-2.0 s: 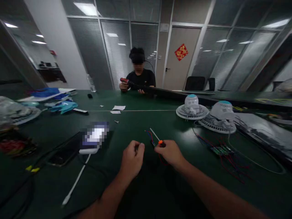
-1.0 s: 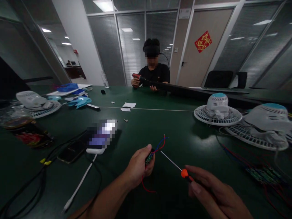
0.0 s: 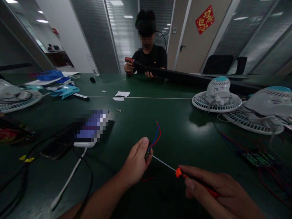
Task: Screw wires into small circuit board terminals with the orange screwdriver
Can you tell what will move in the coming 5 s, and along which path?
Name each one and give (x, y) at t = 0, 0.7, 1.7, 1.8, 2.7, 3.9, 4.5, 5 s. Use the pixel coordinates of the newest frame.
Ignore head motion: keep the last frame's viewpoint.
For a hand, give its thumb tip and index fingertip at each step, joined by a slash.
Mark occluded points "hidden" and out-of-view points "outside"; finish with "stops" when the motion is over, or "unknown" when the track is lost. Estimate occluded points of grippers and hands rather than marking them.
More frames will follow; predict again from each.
orange and black screwdriver: hidden (187, 174) (187, 170) (187, 171) (187, 172) (186, 169) stops

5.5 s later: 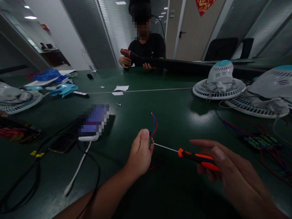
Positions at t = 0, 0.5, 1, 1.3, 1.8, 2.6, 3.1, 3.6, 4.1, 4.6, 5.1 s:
right hand: (206, 147)/(190, 145) (197, 150)/(192, 147) (195, 153)/(192, 144) (197, 152)/(191, 147) (196, 149)/(189, 146) (195, 152)/(192, 144) (198, 152)/(191, 146) (195, 151)/(189, 145) (194, 152)/(190, 145) (193, 153)/(191, 144) (197, 146)/(188, 144)

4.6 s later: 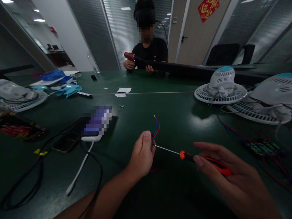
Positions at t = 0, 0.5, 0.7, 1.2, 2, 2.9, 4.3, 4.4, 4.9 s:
right hand: (195, 157)/(193, 148) (199, 150)/(190, 148) (198, 152)/(192, 146) stops

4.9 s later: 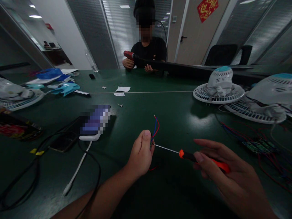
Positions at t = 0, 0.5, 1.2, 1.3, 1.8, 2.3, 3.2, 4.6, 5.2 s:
right hand: (196, 152)/(193, 144) (199, 150)/(188, 148) (195, 152)/(191, 145) (195, 153)/(192, 145) (194, 153)/(192, 145) (197, 150)/(190, 141) (196, 152)/(194, 142) (199, 151)/(192, 143) (196, 151)/(193, 141)

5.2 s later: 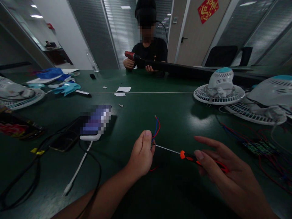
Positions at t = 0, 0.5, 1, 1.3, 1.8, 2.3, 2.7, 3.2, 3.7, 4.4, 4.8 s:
right hand: (197, 152)/(194, 142) (196, 153)/(195, 142) (198, 151)/(193, 139) (198, 153)/(195, 138) (199, 152)/(190, 142) (199, 152)/(194, 137) (195, 151)/(194, 136) (200, 150)/(191, 140) (196, 151)/(194, 138) (205, 148)/(193, 140) (197, 150)/(194, 140)

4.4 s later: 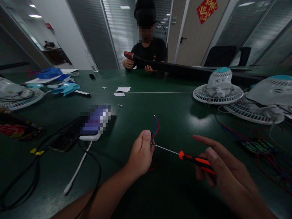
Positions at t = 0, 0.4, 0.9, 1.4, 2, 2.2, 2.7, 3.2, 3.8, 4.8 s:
right hand: (204, 147)/(192, 140) (196, 150)/(193, 139) (196, 150)/(194, 137) (201, 148)/(192, 138) (195, 149)/(193, 138) (195, 150)/(193, 138) (200, 149)/(193, 138) (197, 150)/(193, 138) (194, 151)/(194, 138) (194, 153)/(187, 145)

